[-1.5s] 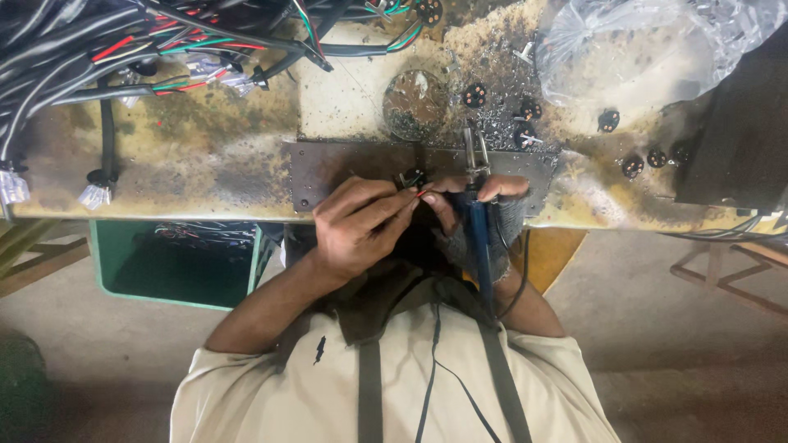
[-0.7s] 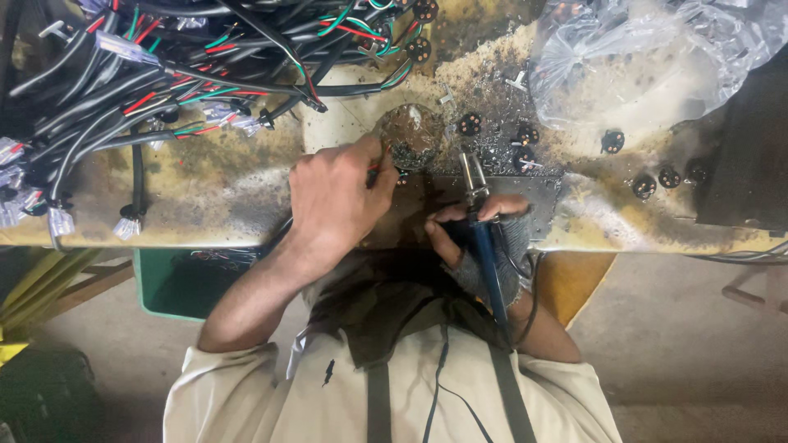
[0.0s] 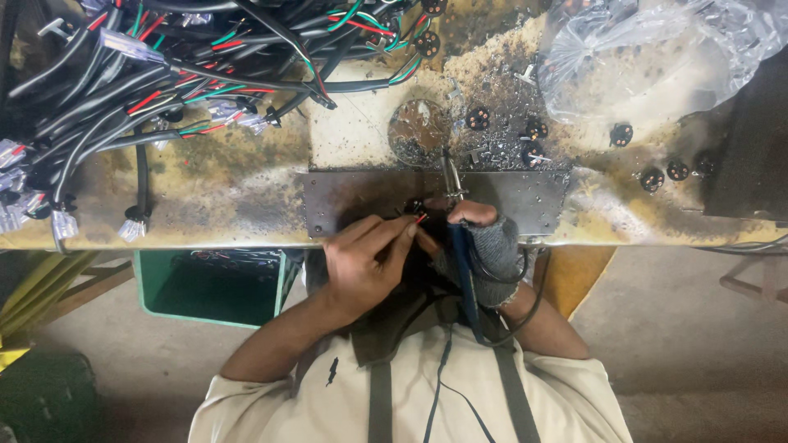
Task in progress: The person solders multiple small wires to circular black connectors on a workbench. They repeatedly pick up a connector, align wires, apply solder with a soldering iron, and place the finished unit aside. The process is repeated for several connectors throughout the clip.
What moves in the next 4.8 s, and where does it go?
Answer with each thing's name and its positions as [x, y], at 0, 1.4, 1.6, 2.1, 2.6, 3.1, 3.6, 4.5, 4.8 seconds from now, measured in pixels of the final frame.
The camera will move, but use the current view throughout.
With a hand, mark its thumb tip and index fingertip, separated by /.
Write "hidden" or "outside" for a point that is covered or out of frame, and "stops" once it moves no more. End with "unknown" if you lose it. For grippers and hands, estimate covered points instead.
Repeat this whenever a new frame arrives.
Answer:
blue-handled soldering iron: [462, 244] [494, 284] [496, 287] [493, 285] [506, 275] [513, 275] [502, 279] [547, 221] [531, 226]
round black connector: [533, 155] [533, 155] [533, 155] [533, 155] [533, 155] [533, 155] [533, 155] [482, 184] [486, 196]
right hand: [425, 232]/[456, 215] [477, 245]/[495, 243] [482, 246]/[496, 239] [478, 250]/[489, 251] [470, 249]/[482, 247] [481, 244]/[491, 234] [477, 251]/[491, 246] [496, 175]/[544, 158] [491, 199]/[517, 182]

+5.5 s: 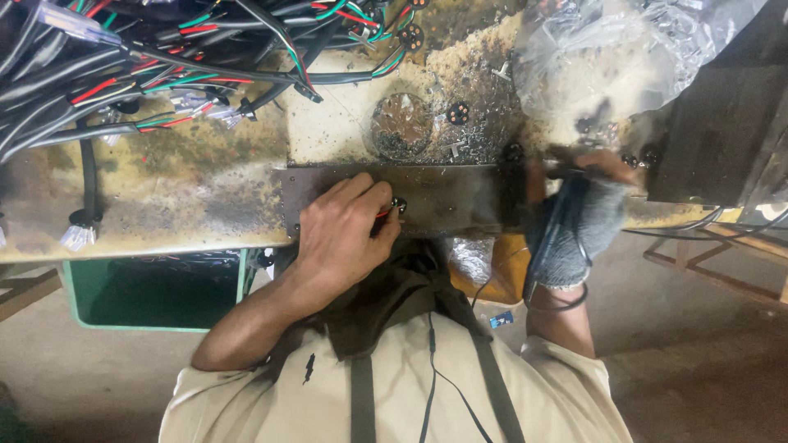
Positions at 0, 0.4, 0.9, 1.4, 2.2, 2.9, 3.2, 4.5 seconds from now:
blue-handled soldering iron: [560, 209] [523, 206] [490, 220] [535, 194] [465, 225] [455, 225] [460, 226] [483, 226]
black cable with colored wires: [380, 218] [379, 218] [380, 215] [391, 217] [297, 218] outside hidden hidden
round black connector: [398, 206] [398, 204] [398, 203] [407, 203] [379, 203] hidden hidden hidden
round black connector: hidden hidden hidden [488, 173] [450, 184] [415, 194] [414, 199] [424, 211]
left hand: [394, 213]/[380, 210] [393, 212]/[380, 210] [394, 210]/[379, 206] [401, 210]/[388, 208] [328, 217]/[319, 198] [19, 194]/outside unknown
right hand: [550, 166]/[585, 158] [508, 170]/[524, 157] [492, 198]/[479, 172] [474, 184]/[522, 147] [413, 202]/[458, 182] [399, 203]/[444, 180] [417, 201]/[452, 185] [429, 207]/[443, 197]

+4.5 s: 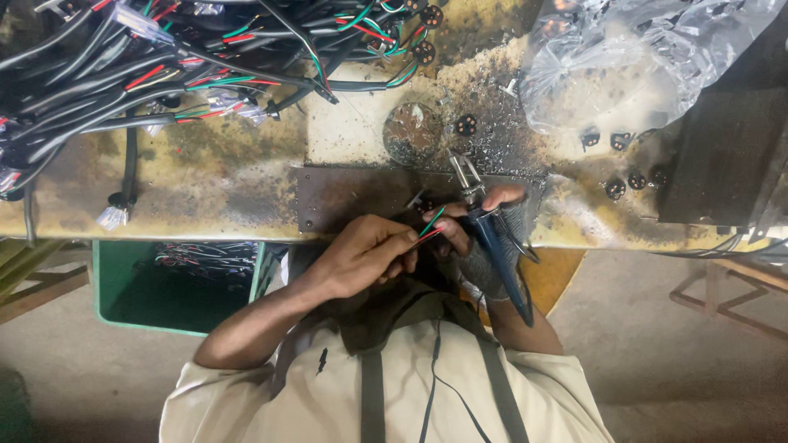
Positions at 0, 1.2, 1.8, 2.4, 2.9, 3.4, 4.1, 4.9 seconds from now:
blue-handled soldering iron: [490, 240] [486, 241] [467, 249] [468, 280] [473, 281] [490, 280] [499, 280] [479, 270]
black cable with colored wires: [406, 244] [366, 173] [389, 202] [402, 220] stops
left hand: [416, 237]/[412, 263] [382, 172]/[378, 163] [404, 198]/[399, 185] [415, 217]/[409, 208] stops
right hand: [439, 219]/[452, 210] [437, 215]/[483, 199] [431, 229]/[464, 206] [456, 245]/[467, 254] [459, 250]/[475, 249] [471, 247]/[486, 245] [471, 247]/[481, 246] [457, 251]/[470, 244]

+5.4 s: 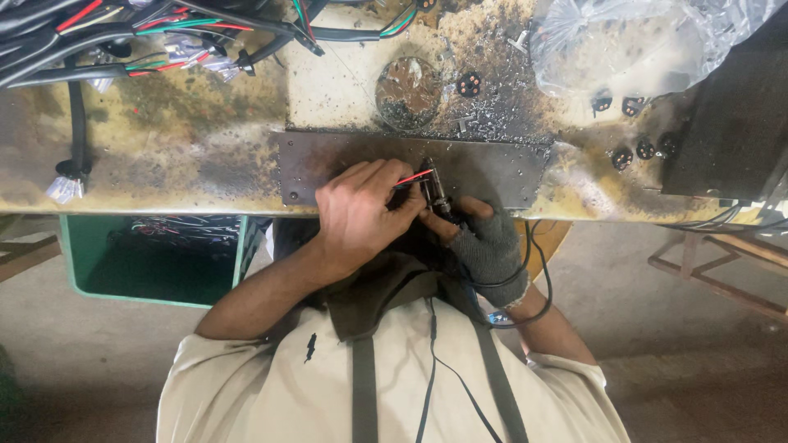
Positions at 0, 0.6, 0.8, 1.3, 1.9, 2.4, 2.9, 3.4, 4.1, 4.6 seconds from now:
blue-handled soldering iron: [448, 221] [477, 220] [477, 221] [480, 220] [470, 225] [452, 223] [455, 224] [466, 255] [469, 254] [493, 250]
black cable with colored wires: [395, 188] [393, 193] [399, 197] [388, 201] [374, 176] [386, 211] [382, 196] [388, 197] stops
round black connector: [425, 184] [426, 180] [426, 179] [419, 186] [411, 193] [405, 176] [402, 176] [407, 180] stops
left hand: [413, 185]/[405, 175] [408, 195]/[405, 174] [413, 189]/[410, 178] [407, 177]/[400, 173] [395, 156]/[384, 160] [412, 195]/[409, 193] [397, 188]/[387, 185] [406, 186]/[391, 187] stops
right hand: [442, 228]/[428, 218] [428, 187]/[442, 183] [433, 190]/[455, 186] [427, 181]/[440, 184] [415, 201]/[457, 189] [411, 198]/[446, 183] [410, 201]/[445, 179] [444, 223]/[466, 211] [451, 227]/[463, 221] [454, 224]/[471, 219]

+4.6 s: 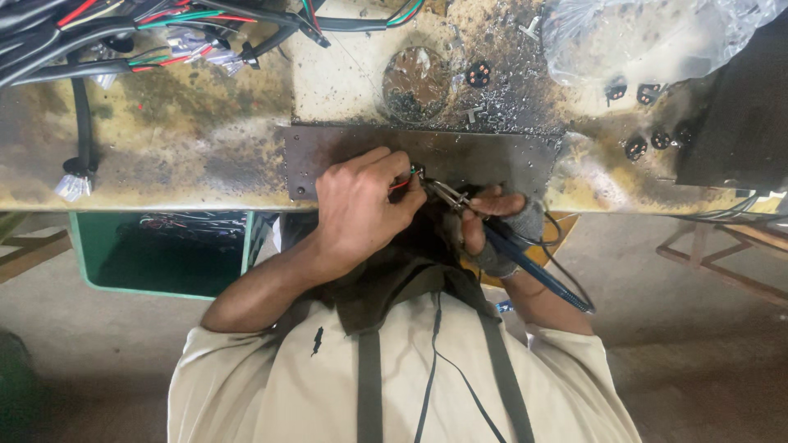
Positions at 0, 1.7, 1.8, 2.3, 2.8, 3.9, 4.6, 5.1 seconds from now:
blue-handled soldering iron: [502, 244] [633, 42] [604, 82] [525, 196] [505, 198] [448, 198] [449, 198] [467, 200]
black cable with colored wires: [396, 190] [399, 185] [398, 185] [398, 183] [397, 184] [374, 183] outside hidden
handful of round black connectors: hidden hidden [596, 39] [532, 95] stops
left hand: [417, 178]/[398, 183] [416, 175]/[396, 181] [416, 176]/[396, 181] [414, 176]/[396, 179] [415, 175]/[395, 179] [396, 179]/[370, 162] [54, 118]/[6, 94] outside
right hand: [463, 217]/[480, 212] outside [595, 12]/outside [497, 143]/[538, 149] [519, 174]/[504, 148] [408, 176]/[445, 162] [406, 171]/[450, 158] [427, 175]/[450, 162]

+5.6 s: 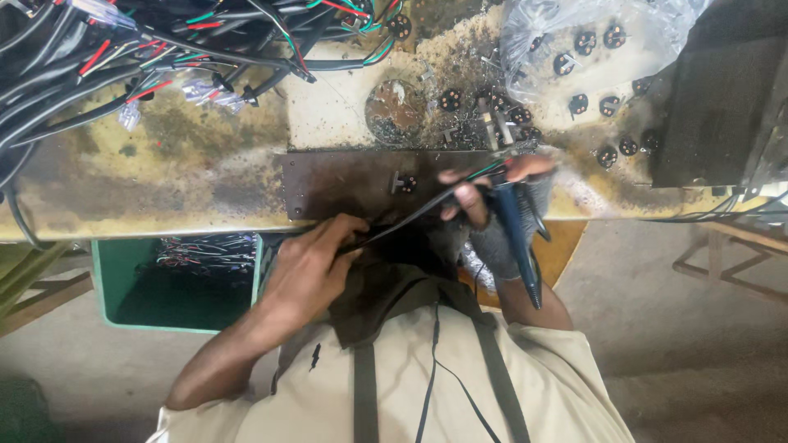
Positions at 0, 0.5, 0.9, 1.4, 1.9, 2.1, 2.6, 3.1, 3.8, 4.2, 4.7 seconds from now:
blue-handled soldering iron: [511, 212] [486, 212] [483, 207] [473, 211] [475, 217] [475, 218] [470, 220] [443, 226] [463, 263] [490, 255] [488, 261]
black cable with colored wires: [406, 219] [397, 207] [397, 210] [382, 217] [379, 214] [373, 212] [378, 205] [357, 159] [387, 207] stops
left hand: [365, 249]/[367, 233] [409, 206]/[406, 196] [406, 212]/[405, 197] [397, 202]/[395, 197] [403, 205]/[396, 194] [405, 200]/[402, 197] [394, 184]/[384, 181] [376, 152]/[363, 153] [406, 200]/[393, 192] stops
right hand: [463, 184]/[502, 174] [430, 199]/[472, 176] [428, 204]/[453, 184] [417, 201]/[454, 179] [420, 209]/[432, 202] [421, 211]/[431, 209] [420, 200]/[429, 195] [408, 208]/[435, 187] [448, 230]/[460, 229] [466, 217]/[484, 209] [467, 228]/[482, 222]

